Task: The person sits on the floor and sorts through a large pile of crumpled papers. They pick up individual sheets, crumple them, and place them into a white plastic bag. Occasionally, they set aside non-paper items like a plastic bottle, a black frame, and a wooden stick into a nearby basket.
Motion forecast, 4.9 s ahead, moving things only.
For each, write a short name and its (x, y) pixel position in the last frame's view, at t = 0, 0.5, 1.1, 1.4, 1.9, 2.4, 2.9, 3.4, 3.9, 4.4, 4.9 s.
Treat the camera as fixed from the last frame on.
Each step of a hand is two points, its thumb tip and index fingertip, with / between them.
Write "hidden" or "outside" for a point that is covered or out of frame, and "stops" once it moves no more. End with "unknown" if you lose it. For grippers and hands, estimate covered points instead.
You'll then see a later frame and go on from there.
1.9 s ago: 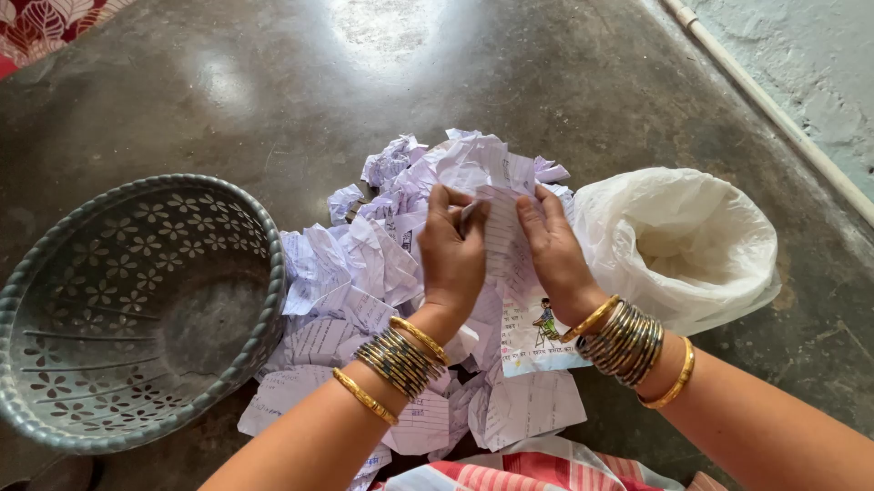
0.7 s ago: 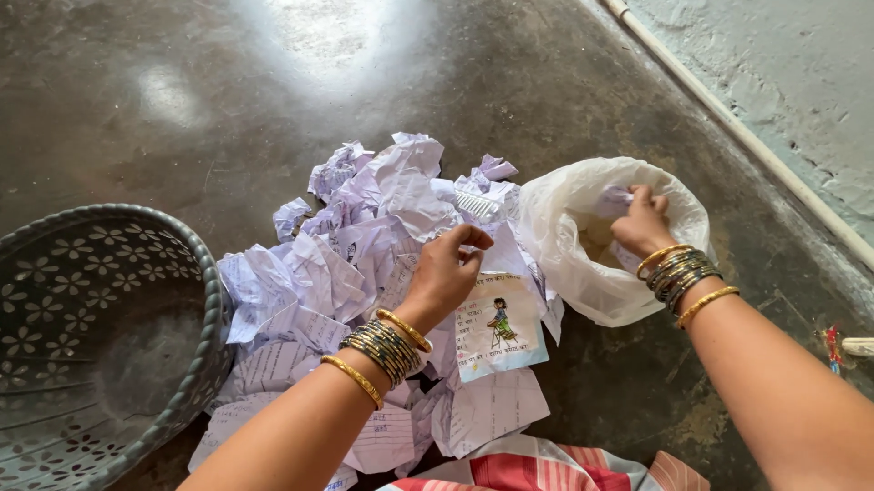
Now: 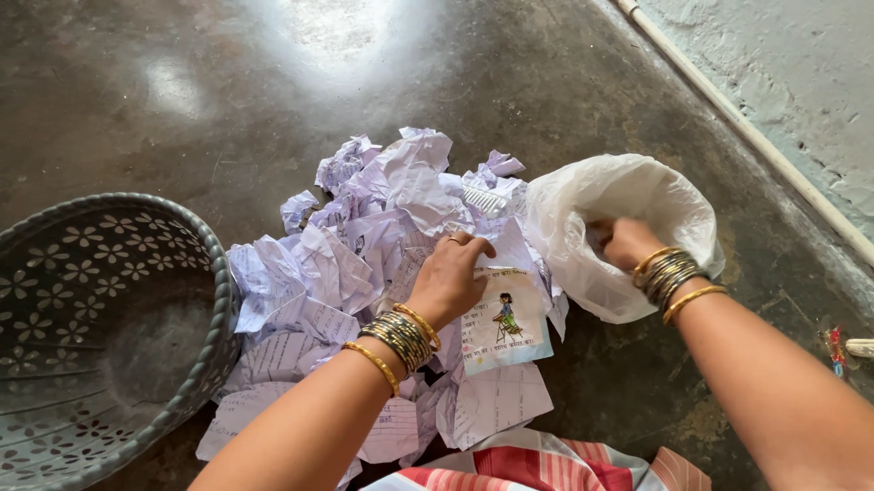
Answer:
illustrated book page: (504, 322) (504, 330) (523, 180) (578, 174) (634, 206) (618, 238) (618, 238) (618, 238) (618, 238) (618, 238) hidden
plain lavender paper sheet: (513, 250) (513, 250) (513, 250) (513, 250) (513, 250) (513, 250) (491, 282) (505, 192) (512, 200) (586, 222) (606, 218)
left hand: (483, 277)/(489, 252) (499, 269)/(501, 263) (510, 184)/(502, 184) (555, 209)/(563, 198) (483, 269)/(470, 252) (482, 285)/(463, 254) (470, 242)/(458, 244) (505, 211)/(509, 203) (541, 223)/(500, 168) (566, 207)/(564, 199) (572, 266)/(566, 219)
right hand: (604, 249)/(587, 225) (535, 202)/(519, 205) (533, 178)/(527, 162) (577, 162)/(571, 173) (614, 215)/(646, 204) (558, 206)/(560, 192) (493, 258)/(506, 218) (476, 270)/(523, 160) (507, 236)/(521, 178) (592, 171)/(584, 186) (608, 228)/(612, 197)

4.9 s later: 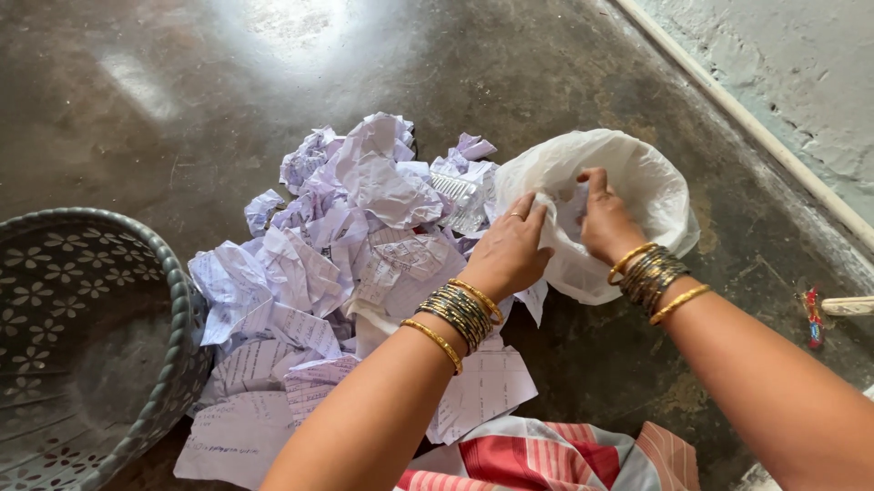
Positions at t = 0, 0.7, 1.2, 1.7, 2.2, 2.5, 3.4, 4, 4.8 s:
wrinkled pale paper sheet: (386, 179) (386, 179) (364, 173) (430, 134) (502, 185) (579, 185) hidden hidden hidden
handwritten paper scrap: (407, 262) (407, 262) (407, 262) (407, 262) (407, 262) (407, 262) (407, 262) (413, 221) (422, 159)
left hand: (549, 253)/(541, 205) (530, 251)/(529, 204) (412, 232)/(413, 182) (423, 128)/(422, 126) (494, 178)/(494, 172) (538, 210)/(546, 181) (518, 262)/(547, 208) (439, 249)/(464, 238) (446, 164)/(445, 171)
right hand: (586, 211)/(588, 178) (584, 224)/(575, 219) (501, 196)/(479, 205) (498, 151)/(482, 152) (518, 138)/(492, 159) (576, 143)/(575, 151) (575, 241)/(565, 216) (586, 203)/(583, 184) (481, 172)/(458, 193)

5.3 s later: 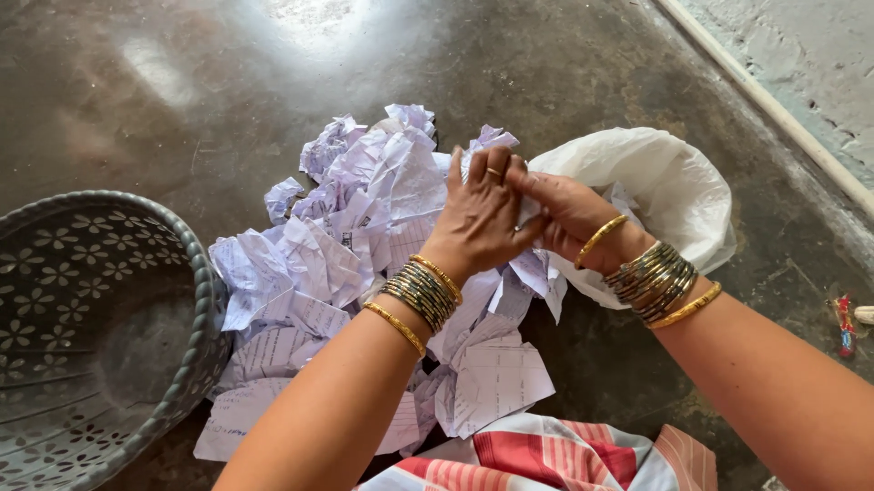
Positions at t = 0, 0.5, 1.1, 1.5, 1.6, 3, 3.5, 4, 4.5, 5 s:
handwritten paper scrap: (526, 207) (641, 179) hidden hidden hidden hidden hidden hidden hidden hidden
torn ruled notebook page: (500, 382) (500, 382) (500, 382) (500, 382) (500, 382) (497, 282) (526, 191) (592, 197) (601, 219) hidden
left hand: (543, 219)/(513, 168) (563, 257)/(572, 188) (547, 271)/(569, 196) (511, 224)/(550, 183) (499, 217)/(531, 192) (475, 262)/(467, 258) (510, 180)/(504, 177) (564, 178)/(551, 156) (557, 273)/(566, 201) (545, 267)/(562, 201)
right hand: (523, 166)/(495, 178) (651, 148)/(638, 175) (596, 210)/(611, 195) (598, 218)/(590, 199) (607, 203)/(598, 189) (512, 240)/(510, 228) (515, 240)/(535, 129) (597, 181)/(589, 131) (615, 213)/(598, 178) (594, 229)/(583, 194)

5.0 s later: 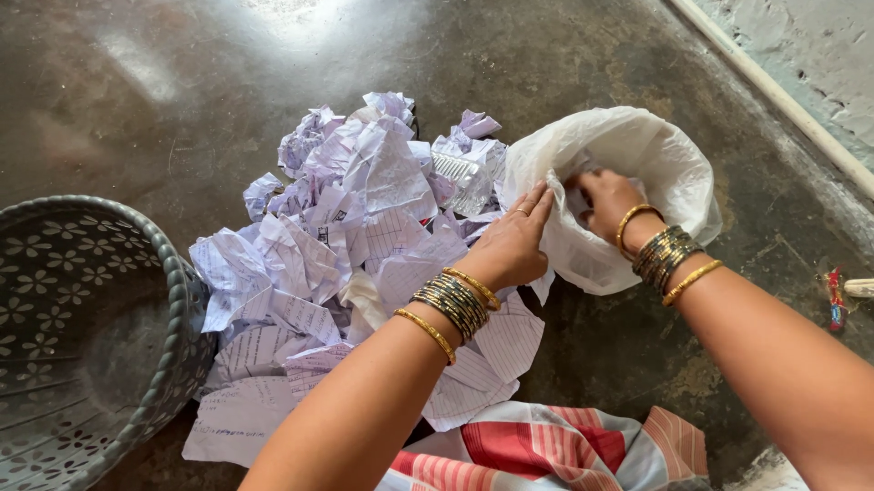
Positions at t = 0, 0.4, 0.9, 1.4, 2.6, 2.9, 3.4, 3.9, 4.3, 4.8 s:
small lined paper scrap: (511, 338) (511, 338) (518, 339) (511, 277) (593, 187) hidden hidden hidden hidden hidden
torn lined paper piece: (468, 378) (468, 378) (468, 378) (468, 378) (468, 378) (468, 378) (468, 378) (468, 378) (477, 380) (490, 319)
left hand: (533, 256)/(549, 188) (516, 241)/(527, 216) (493, 343)/(513, 330) (491, 289)/(502, 282) (559, 239)/(562, 190) (553, 239)/(559, 191) (494, 215)/(521, 183) (483, 274)/(493, 278) (456, 363)/(466, 352) (476, 287)/(476, 283)
right hand: (583, 216)/(572, 180) (596, 211)/(572, 172) (578, 178)/(543, 159) (499, 256)/(487, 243) (591, 196)/(597, 142) (584, 218)/(582, 203) (578, 228)/(573, 217) (523, 238)/(507, 244) (505, 352)/(485, 340) (487, 286)/(475, 294)

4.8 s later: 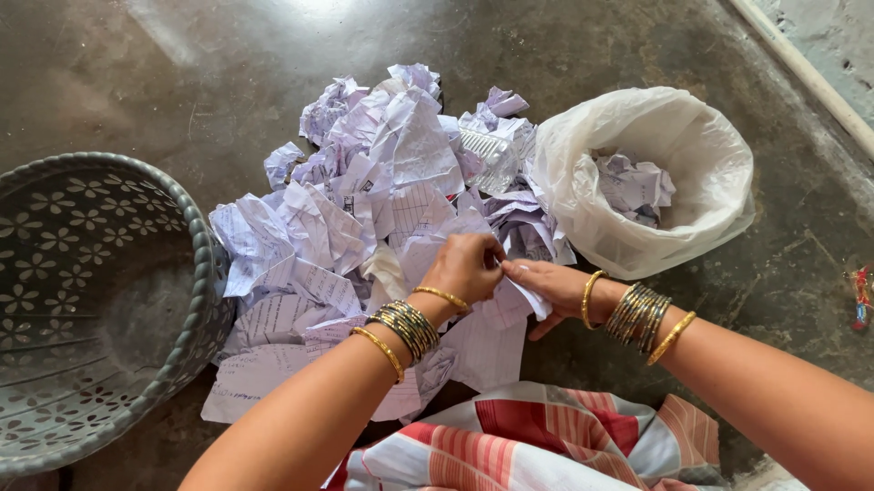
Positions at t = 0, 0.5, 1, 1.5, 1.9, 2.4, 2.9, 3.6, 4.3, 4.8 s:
torn lined paper piece: (519, 293) (547, 232) (592, 208) (690, 124) hidden hidden hidden hidden hidden hidden
flat lined paper piece: (489, 352) (489, 352) (489, 352) (489, 352) (489, 352) (489, 352) (490, 351) (509, 220) (611, 149) (652, 174)
left hand: (501, 265)/(501, 261) (530, 193)/(527, 196) (574, 192)/(564, 180) (600, 222)/(602, 172) (587, 227)/(586, 172) (534, 206)/(544, 188) (477, 319)/(490, 313) (497, 215)/(494, 190) (592, 165)/(601, 157) (582, 237)/(589, 170)
right hand: (512, 266)/(498, 273) (538, 188)/(512, 200) (573, 159)/(569, 168) (648, 114)/(663, 134) (596, 202)/(593, 178) (620, 169)/(614, 147) (532, 330)/(513, 325) (506, 239)/(506, 179) (566, 163)/(590, 139) (650, 129)/(667, 142)

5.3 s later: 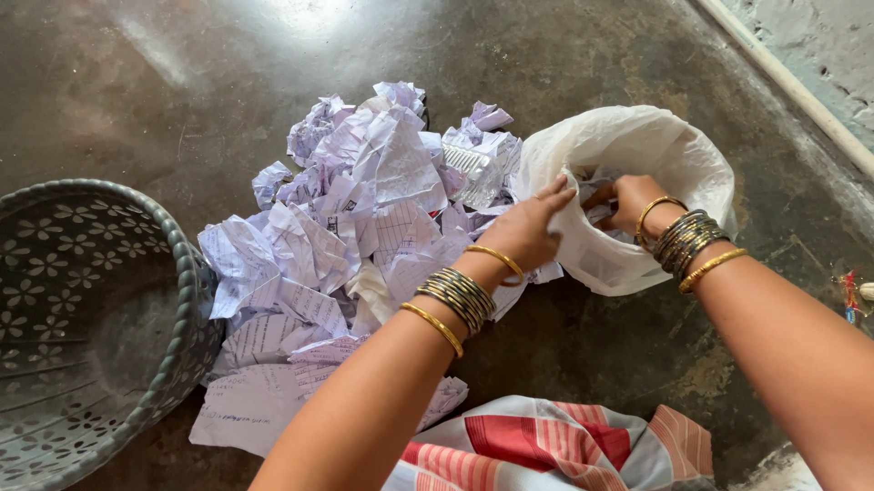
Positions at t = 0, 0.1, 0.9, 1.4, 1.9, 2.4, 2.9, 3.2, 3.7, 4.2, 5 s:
creased lavender paper piece: (417, 270) (429, 257) (500, 176) (536, 136) (654, 140) (616, 192) hidden hidden hidden hidden hidden
paper scrap with red mark: hidden hidden hidden hidden hidden hidden hidden hidden hidden (533, 179) (630, 205)
left hand: (555, 238)/(575, 186) (526, 208)/(544, 184) (504, 174)/(499, 172) (536, 153)/(537, 133) (549, 204)/(580, 187) (528, 236)/(568, 188) (526, 240)/(570, 188) (524, 244)/(570, 188) (511, 266)/(520, 275) (515, 176)/(524, 145) (574, 198)/(611, 192)
right hand: (602, 225)/(594, 204) (614, 232)/(604, 208) (550, 167)/(542, 164) (530, 172)/(533, 108) (641, 125)/(649, 129) (609, 206)/(619, 175) (592, 228)/(585, 202) (593, 249)/(587, 245) (595, 194)/(586, 187) (555, 161)/(540, 148) (656, 174)/(642, 176)

